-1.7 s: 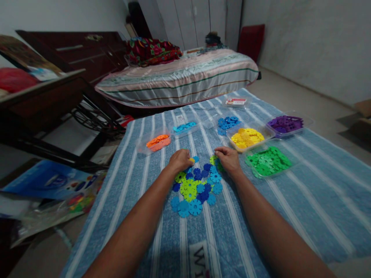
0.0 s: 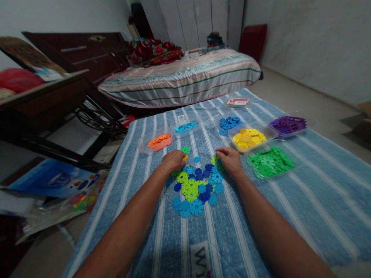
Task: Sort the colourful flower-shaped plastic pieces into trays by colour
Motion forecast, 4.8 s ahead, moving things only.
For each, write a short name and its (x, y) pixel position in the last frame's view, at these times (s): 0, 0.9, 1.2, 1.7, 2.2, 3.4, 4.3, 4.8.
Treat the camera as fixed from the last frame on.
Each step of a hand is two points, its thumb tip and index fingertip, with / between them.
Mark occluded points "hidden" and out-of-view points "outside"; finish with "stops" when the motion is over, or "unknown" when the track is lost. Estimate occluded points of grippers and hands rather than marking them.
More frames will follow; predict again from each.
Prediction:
yellow flower piece: hidden hidden hidden (182, 161) (186, 154) hidden hidden hidden
yellow flower piece: hidden hidden hidden hidden hidden (180, 167) (210, 145) hidden
left hand: (185, 163)/(185, 160) (223, 133)/(226, 128) (190, 155)/(194, 153) (180, 165)/(183, 162) (183, 154)/(183, 159) (177, 171)/(179, 170) (210, 144)/(209, 144) (189, 161)/(187, 163)

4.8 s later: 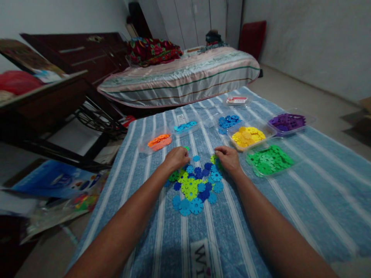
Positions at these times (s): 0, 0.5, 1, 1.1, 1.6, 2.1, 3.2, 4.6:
left hand: (188, 160)/(187, 162) (186, 169)/(181, 170) (184, 169)/(182, 170) (185, 170)/(183, 171) (187, 174)/(184, 172) (185, 173)/(186, 171) (206, 142)/(206, 142) (175, 173)/(177, 168)

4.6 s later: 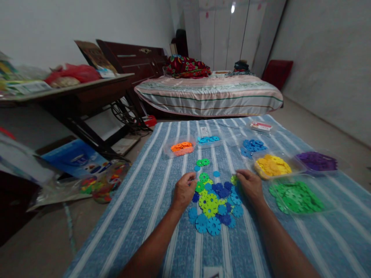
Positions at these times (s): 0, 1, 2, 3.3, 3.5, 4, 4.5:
green flower piece: (204, 178) (203, 175) (271, 199) hidden hidden hidden hidden
green flower piece: hidden (240, 191) (240, 191) (247, 191) (254, 190) (269, 198) hidden
right hand: (238, 174)/(235, 172) (204, 178)/(207, 173) (264, 193)/(261, 193) (253, 189)/(251, 195) (263, 189)/(260, 192) (262, 190)/(259, 191) (217, 177)/(217, 178)

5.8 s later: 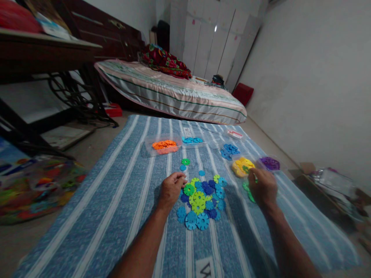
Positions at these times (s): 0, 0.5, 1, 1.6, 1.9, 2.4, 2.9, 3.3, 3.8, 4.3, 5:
green flower piece: (185, 161) (185, 161) (200, 164) (218, 167) (255, 178) hidden hidden hidden hidden hidden hidden
green flower piece: (189, 190) (189, 190) (189, 190) (189, 190) (189, 190) (189, 190) (188, 190) (187, 189) (260, 185) hidden hidden
left hand: (185, 178)/(185, 177) (181, 177)/(182, 177) (176, 175)/(177, 175) (179, 176)/(180, 175) stops
right hand: (251, 172)/(248, 175) (209, 180)/(207, 182) (187, 169)/(182, 165) (223, 168)/(218, 167) (256, 177)/(254, 177) (214, 192)/(211, 196) (188, 196)/(191, 190) (191, 189)/(191, 192) (255, 177)/(254, 179) (210, 205)/(209, 205) (211, 206)/(207, 205)

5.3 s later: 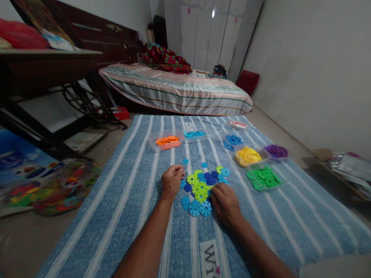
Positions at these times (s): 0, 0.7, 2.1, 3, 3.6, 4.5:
left hand: (183, 169)/(183, 169) (181, 169)/(181, 168) (181, 180)/(183, 177) (186, 187)/(187, 185) (185, 178)/(187, 177) (184, 176)/(187, 178)
right hand: (213, 194)/(209, 194) (213, 194)/(209, 194) (213, 194)/(210, 193) (209, 177)/(206, 171) (208, 178)/(205, 176) (217, 134)/(216, 135)

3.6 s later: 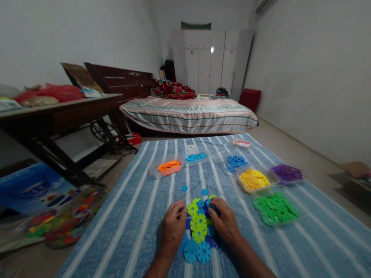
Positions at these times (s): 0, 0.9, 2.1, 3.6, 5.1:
empty clear plastic tray: (217, 154) (215, 155) (214, 175) stops
left hand: (184, 210)/(187, 207) (184, 207)/(187, 209) (185, 206)/(188, 210) (186, 209)/(188, 209) (189, 184)/(187, 186)
right hand: (210, 209)/(207, 206) (220, 156)/(220, 157) (204, 181)/(203, 182) (231, 190)/(228, 190) (230, 190)/(227, 190)

